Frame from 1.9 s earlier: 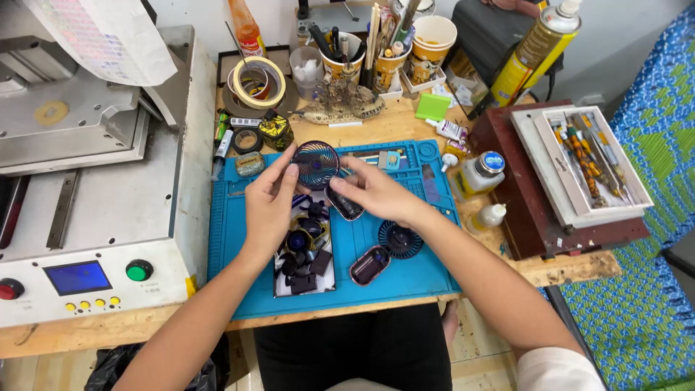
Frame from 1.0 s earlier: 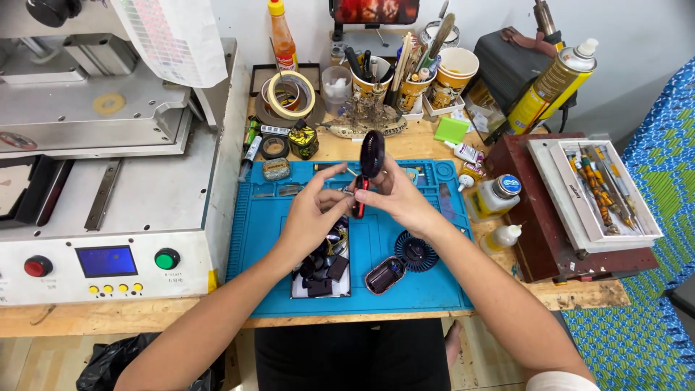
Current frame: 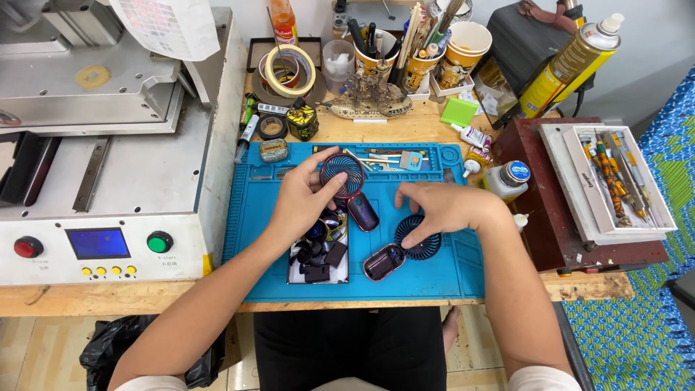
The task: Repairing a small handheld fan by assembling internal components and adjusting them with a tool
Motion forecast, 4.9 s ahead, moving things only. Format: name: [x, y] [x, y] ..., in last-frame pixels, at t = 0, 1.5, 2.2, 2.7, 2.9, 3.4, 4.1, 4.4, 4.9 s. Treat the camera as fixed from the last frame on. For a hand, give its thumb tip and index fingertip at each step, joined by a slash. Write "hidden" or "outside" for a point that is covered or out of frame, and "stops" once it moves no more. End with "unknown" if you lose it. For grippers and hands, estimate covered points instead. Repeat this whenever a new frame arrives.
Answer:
fan housing half with flat grille: [349, 190] [350, 195] [362, 210] stops
fan housing half with deep grille and battery slot: [405, 244] [379, 204] [384, 210] [387, 214] stops
left hand: [341, 179]/[338, 149] [350, 184]/[355, 156] [368, 242]/[357, 237] outside/[383, 360] [392, 380]/[380, 350] [377, 345]/[384, 333] outside/[388, 356] outside/[384, 355] [391, 373]/[394, 347]
right hand: [404, 246]/[397, 195] [367, 179]/[372, 146] [366, 179]/[364, 165] [370, 185]/[365, 177] [371, 184]/[368, 177] [371, 187]/[367, 179] stops

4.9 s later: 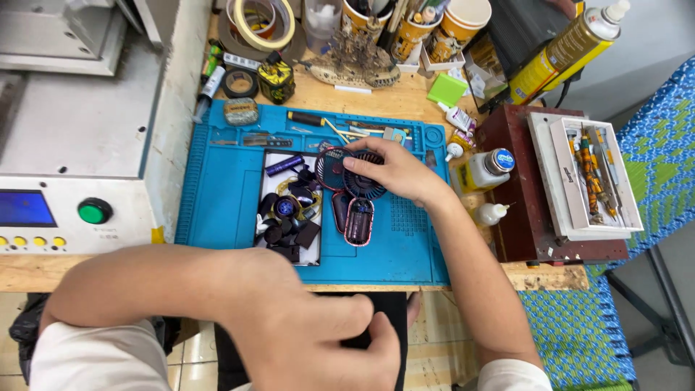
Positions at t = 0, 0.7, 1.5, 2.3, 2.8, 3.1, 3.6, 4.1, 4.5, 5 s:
fan housing half with deep grille and battery slot: [362, 193] [370, 206] [387, 214] [375, 199] stops
small fan blade with motor and wires: hidden hidden hidden [311, 176] [308, 164] [328, 146] [343, 153] [345, 178] [327, 190] [343, 169]
left hand: [362, 365]/[364, 334] [357, 225]/[364, 200] [281, 212]/[289, 193] [285, 189]/[304, 157] [285, 168]/[305, 141] [286, 165]/[305, 138] [294, 169]/[312, 138] [288, 154]/[302, 132] [290, 152]/[303, 128] [310, 167]/[323, 139]
right hand: [345, 162]/[343, 154] [353, 160]/[348, 150] [366, 168]/[348, 148] [308, 188]/[307, 168] [312, 174]/[304, 148] [335, 157]/[331, 137] [340, 164]/[336, 145] [319, 184]/[318, 171] [306, 199]/[297, 187] [323, 172]/[317, 156]

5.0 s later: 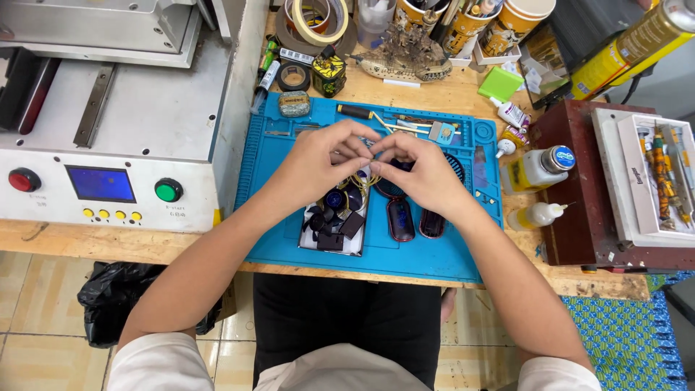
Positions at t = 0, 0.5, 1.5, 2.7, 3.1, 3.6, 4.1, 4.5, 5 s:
fan housing half with deep grille and battery slot: [433, 217] [433, 217] [455, 192] [459, 218] stops
small fan blade with motor and wires: [393, 165] [385, 166] hidden [393, 156] [395, 161] [413, 139] [416, 139] [400, 173] [406, 169]
left hand: [362, 162]/[378, 135] [355, 165]/[368, 132] [354, 144]/[358, 116] [387, 150]/[381, 124] [384, 138]/[375, 116] [398, 166]/[394, 139] [390, 152]/[392, 143] [387, 155]/[396, 155] [389, 158]/[396, 154]
right hand: [373, 167]/[368, 152] [366, 165]/[359, 159] [437, 190]/[453, 146] [390, 166]/[385, 137] [393, 168]/[385, 131] [420, 139]/[409, 129] [423, 136]/[413, 126] [393, 179]/[387, 158] [395, 182]/[383, 168]

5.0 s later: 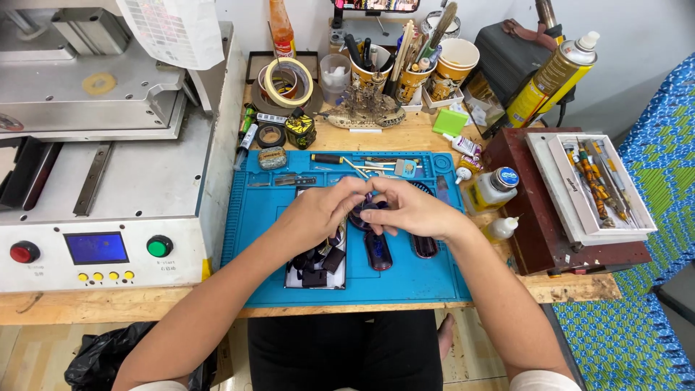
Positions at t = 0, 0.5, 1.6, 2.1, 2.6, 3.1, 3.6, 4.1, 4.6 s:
small fan blade with motor and wires: [372, 203] [377, 176] [389, 180] [369, 196] [380, 203] [372, 193] [371, 196] [365, 196] [363, 186]
left hand: [356, 195]/[362, 192] [354, 192]/[356, 189] [359, 195]/[361, 193] [354, 197]/[356, 196] [366, 220]/[373, 216] [353, 196]/[359, 194] [354, 200]/[360, 197] [351, 190]/[356, 190] [351, 183]/[351, 183]
right hand: [364, 216]/[352, 205] [372, 181]/[366, 177] [394, 166]/[382, 167] [362, 205]/[363, 188] [374, 188]/[370, 190] [364, 193]/[357, 192] [363, 194]/[364, 198] [357, 195]/[350, 201] [362, 182]/[355, 172]

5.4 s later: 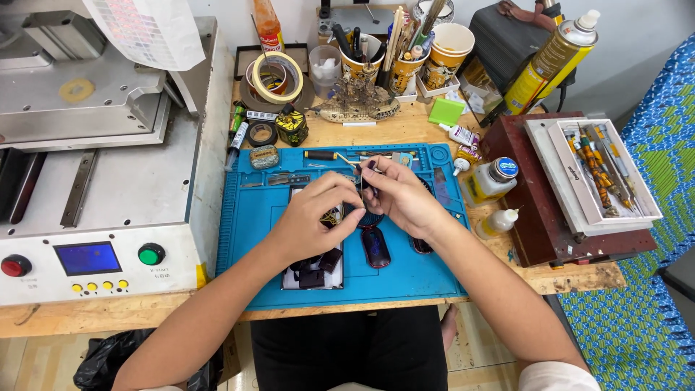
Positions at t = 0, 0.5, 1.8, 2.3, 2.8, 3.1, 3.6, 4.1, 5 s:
small fan blade with motor and wires: [368, 176] [362, 196] [359, 195] [360, 183] [366, 185] [360, 190] [359, 187] [369, 172] [374, 174]
left hand: [360, 208]/[363, 207] [344, 187]/[349, 182] [344, 187]/[348, 187] [345, 189]/[348, 190] [347, 190]/[351, 188] [344, 187]/[348, 185] [340, 183]/[341, 185] [345, 191]/[348, 186] [366, 213]/[368, 213]
right hand: [363, 168]/[355, 170] [357, 199]/[348, 199] [352, 195]/[349, 196] [352, 188]/[347, 169] [363, 173]/[357, 175] [350, 195]/[348, 185] [346, 194]/[340, 196] [367, 163]/[355, 167] [369, 167]/[365, 173]

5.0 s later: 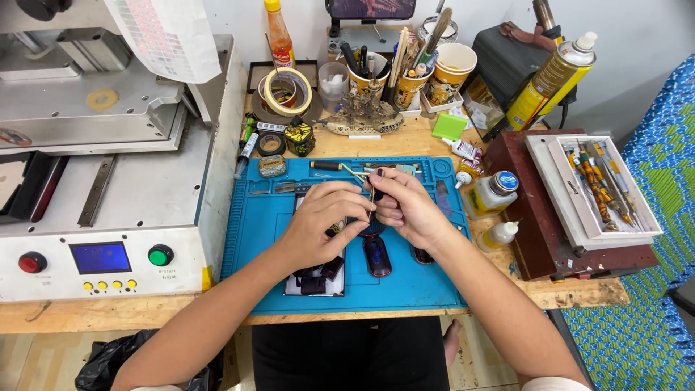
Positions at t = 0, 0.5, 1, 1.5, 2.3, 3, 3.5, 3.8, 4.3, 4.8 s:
small fan blade with motor and wires: [377, 184] [367, 204] [365, 204] [370, 184] [363, 205] [364, 198] [364, 190] [366, 188] [375, 182] [371, 183]
left hand: [368, 220]/[370, 220] [356, 207]/[359, 204] [347, 203]/[350, 203] [351, 201]/[353, 198] [344, 199]/[348, 194] [346, 199]/[346, 197] [344, 198]/[346, 193] [340, 197]/[343, 191] [354, 209]/[363, 196] [347, 196]/[343, 178]
right hand: [372, 177]/[368, 183] [361, 198]/[356, 201] [356, 210]/[353, 194] [365, 184]/[357, 182] [355, 215]/[355, 199] [356, 209]/[354, 191] [359, 196]/[355, 183] [356, 193]/[352, 184] [365, 184]/[363, 177] [363, 184]/[358, 178]

